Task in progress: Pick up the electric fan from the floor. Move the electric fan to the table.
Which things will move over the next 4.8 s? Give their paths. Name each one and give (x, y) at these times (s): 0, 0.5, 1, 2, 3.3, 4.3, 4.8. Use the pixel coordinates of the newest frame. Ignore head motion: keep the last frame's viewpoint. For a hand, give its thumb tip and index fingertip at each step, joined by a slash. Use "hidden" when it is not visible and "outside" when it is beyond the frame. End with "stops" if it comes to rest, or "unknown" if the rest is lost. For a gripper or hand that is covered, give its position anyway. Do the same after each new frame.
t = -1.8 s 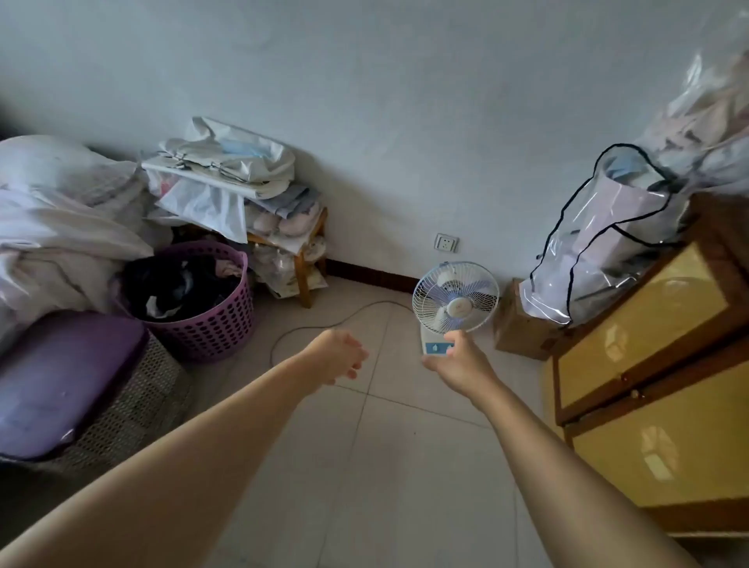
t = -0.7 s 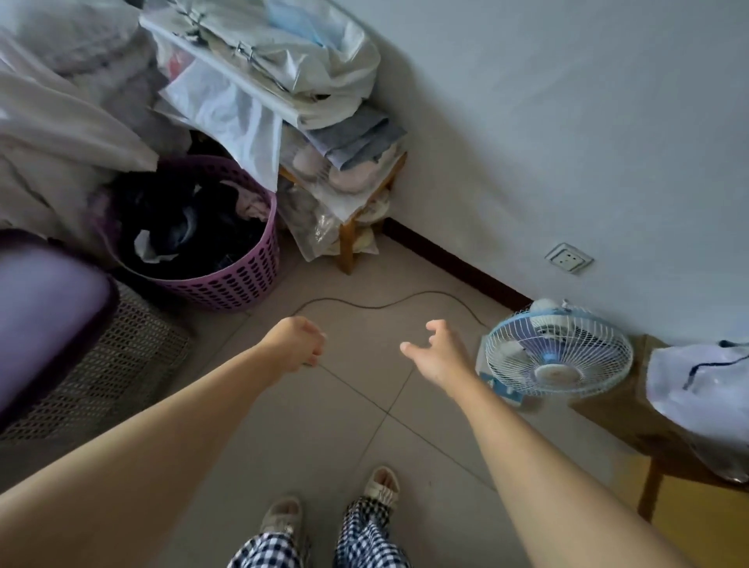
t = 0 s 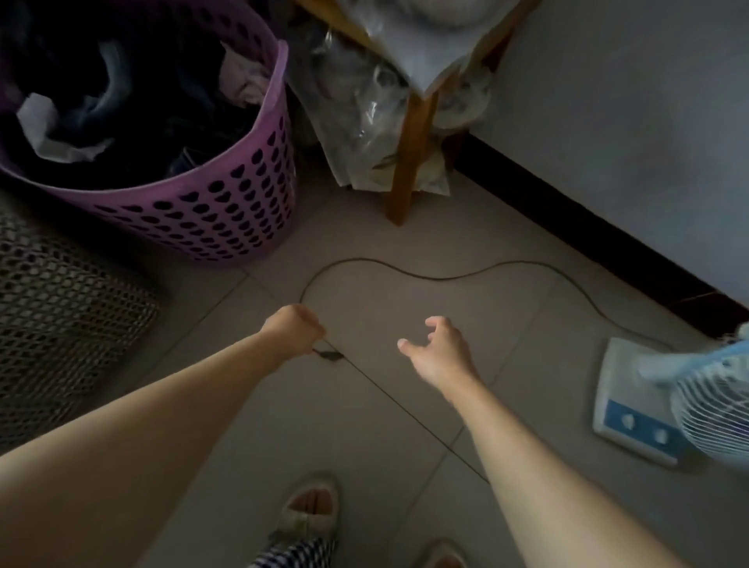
white and blue electric fan: (696, 396) (696, 396) (696, 396) (696, 396) (696, 396) (696, 396) outside
grey power cord with plug: (435, 279) (435, 279) (417, 275) (448, 216) (566, 362) (554, 374) (555, 383)
left hand: (318, 331)/(321, 329) (317, 303)/(302, 293) (312, 288)/(316, 288) (385, 235)/(402, 255) (623, 382)/(628, 406) (606, 389)/(596, 388) (627, 391)/(588, 379)
right hand: (400, 338)/(427, 319) (373, 321)/(393, 306) (380, 326)/(400, 311) (531, 337)/(530, 345) (673, 455)/(671, 453) (665, 417)/(684, 425) (667, 408)/(673, 423)

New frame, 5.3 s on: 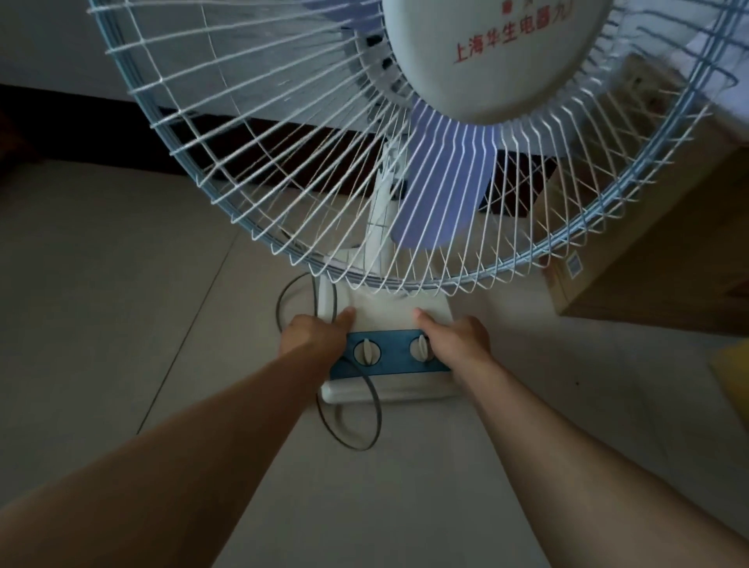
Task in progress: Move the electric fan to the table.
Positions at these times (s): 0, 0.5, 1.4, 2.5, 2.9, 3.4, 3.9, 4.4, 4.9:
white and blue electric fan: (407, 146) (399, 136) outside hidden hidden hidden hidden hidden hidden
grey power cord with plug: (345, 361) (339, 362) (294, 346) hidden hidden hidden hidden hidden hidden
left hand: (352, 305)/(323, 332) (337, 298)/(319, 327) (282, 260)/(276, 301) unknown
right hand: (416, 307)/(447, 327) (413, 300)/(442, 317) (414, 265)/(445, 287) unknown

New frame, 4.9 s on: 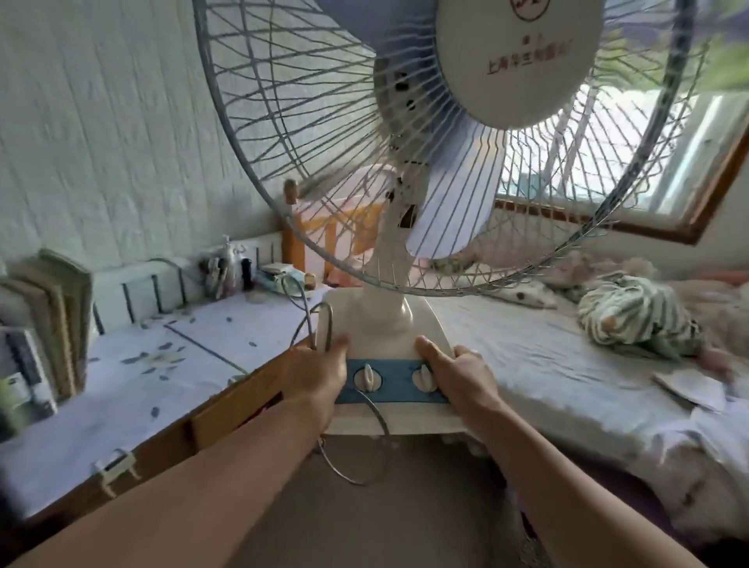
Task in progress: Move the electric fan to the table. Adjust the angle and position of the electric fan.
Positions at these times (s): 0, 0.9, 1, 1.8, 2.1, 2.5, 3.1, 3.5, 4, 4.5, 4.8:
white and blue electric fan: (419, 164) (221, 190) (218, 199) (224, 255) (231, 256) (235, 261) (239, 266) (240, 262) (241, 263) (245, 253) (245, 253)
grey power cord with plug: (326, 340) (193, 300) (192, 303) (215, 329) (220, 328) (227, 332) (228, 334) (230, 333) (228, 336) (194, 347) (153, 354)
left hand: (343, 331)/(329, 355) (202, 289)/(191, 316) (200, 292)/(190, 316) (219, 323)/(219, 341) (224, 321)/(222, 339) (231, 325)/(225, 348) (238, 327)/(226, 348) (245, 325)/(231, 346) (234, 334)/(226, 348) (185, 337)/(177, 347) (143, 341)/(141, 346)
right hand: (418, 333)/(432, 359) (253, 283)/(268, 299) (250, 285)/(265, 299) (255, 313)/(268, 321) (258, 312)/(271, 322) (262, 317)/(275, 327) (264, 317)/(281, 326) (264, 313)/(281, 322) (266, 314)/(282, 313) (239, 327)/(255, 316) (209, 334)/(229, 322)

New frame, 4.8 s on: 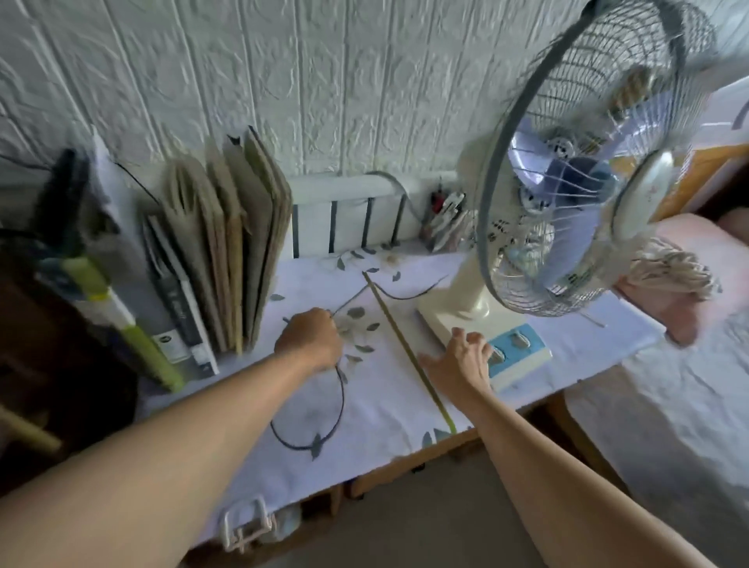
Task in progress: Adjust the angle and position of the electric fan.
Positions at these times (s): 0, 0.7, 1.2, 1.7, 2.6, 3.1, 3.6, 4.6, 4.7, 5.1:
white and blue electric fan: (532, 211) (532, 211) (532, 211) (535, 206) (540, 219) (515, 218) (516, 218) (530, 228) (526, 230) (539, 222)
grey power cord with plug: (334, 363) (326, 377) (395, 369) stops
left hand: (326, 331)/(322, 329) (340, 342)/(333, 311) (434, 305)/(434, 270) (489, 249)/(492, 228) (512, 265)/(487, 260) (513, 269)/(480, 262) (482, 296)/(489, 269) (518, 300)/(497, 274) (516, 303)/(496, 276) (487, 291)/(479, 265)
right hand: (420, 351)/(453, 333) (406, 356)/(443, 343) (445, 356)/(480, 323) (480, 352)/(484, 323) (511, 344)/(500, 317) (514, 339)/(509, 302) (448, 356)/(487, 316) (500, 376)/(496, 318) (495, 373)/(506, 313) (503, 333)/(553, 283)

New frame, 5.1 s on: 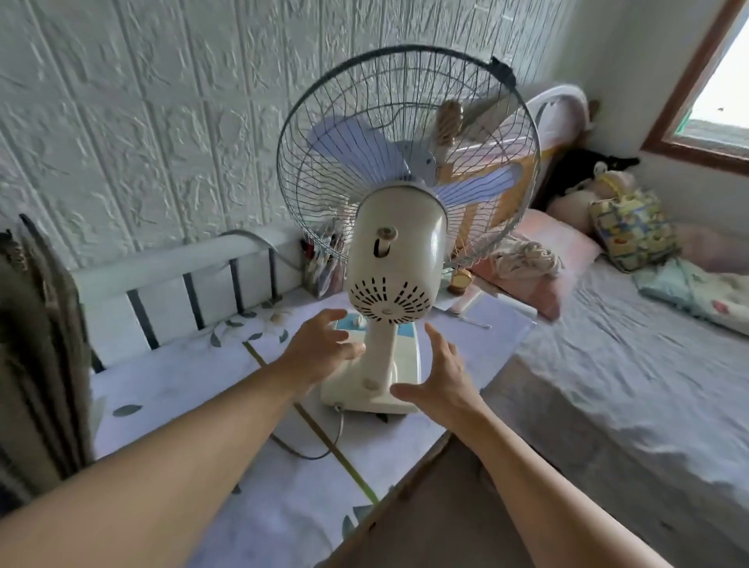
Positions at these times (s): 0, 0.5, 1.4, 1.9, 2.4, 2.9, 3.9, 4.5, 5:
white and blue electric fan: (396, 263) (393, 255) (403, 259) (396, 256) (398, 256) (396, 254) (390, 249) stops
left hand: (364, 346)/(353, 318) (337, 317)/(338, 290) (368, 293)/(367, 296) (368, 303)/(365, 296) (372, 301)/(367, 297) (367, 293)/(373, 299) (377, 311)/(389, 302) (378, 303)/(374, 305) (375, 294)/(375, 305)
right hand: (390, 386)/(425, 318) (342, 286)/(429, 249) (364, 254)/(425, 234) (362, 249)/(422, 231) (364, 246)/(421, 234) (362, 244)/(420, 234) (363, 215)/(416, 235) (367, 219)/(419, 237) (368, 221)/(420, 235)

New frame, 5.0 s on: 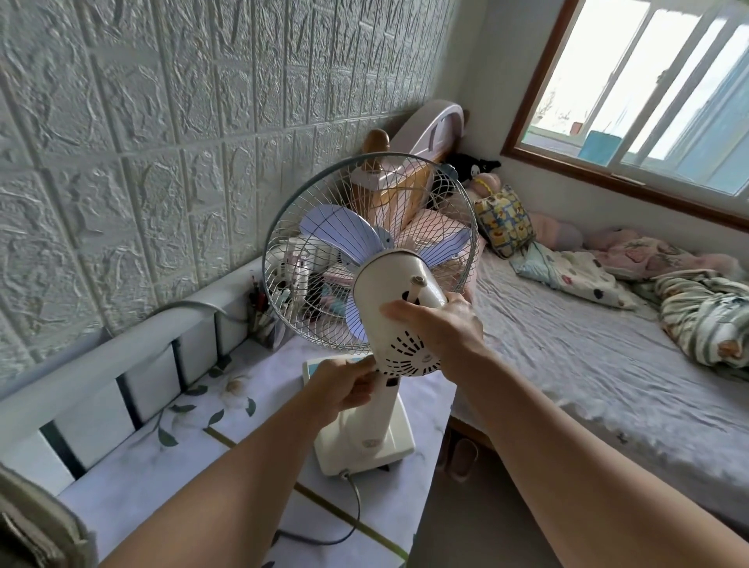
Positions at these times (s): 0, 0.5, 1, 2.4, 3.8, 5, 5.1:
white and blue electric fan: (384, 310) (383, 310) (382, 311) (382, 310) (401, 323) (352, 305) (354, 306)
left hand: (379, 360)/(380, 371) (384, 360)/(379, 375) (371, 351)/(376, 374) (379, 375)/(372, 363) (370, 373)/(372, 375) (394, 384)/(363, 380) (395, 385)/(365, 379)
right hand: (387, 304)/(425, 302) (384, 304)/(423, 303) (384, 305)/(421, 303) (382, 301)/(423, 303) (432, 351)/(475, 329) (392, 401)/(391, 385) (392, 403)/(391, 387)

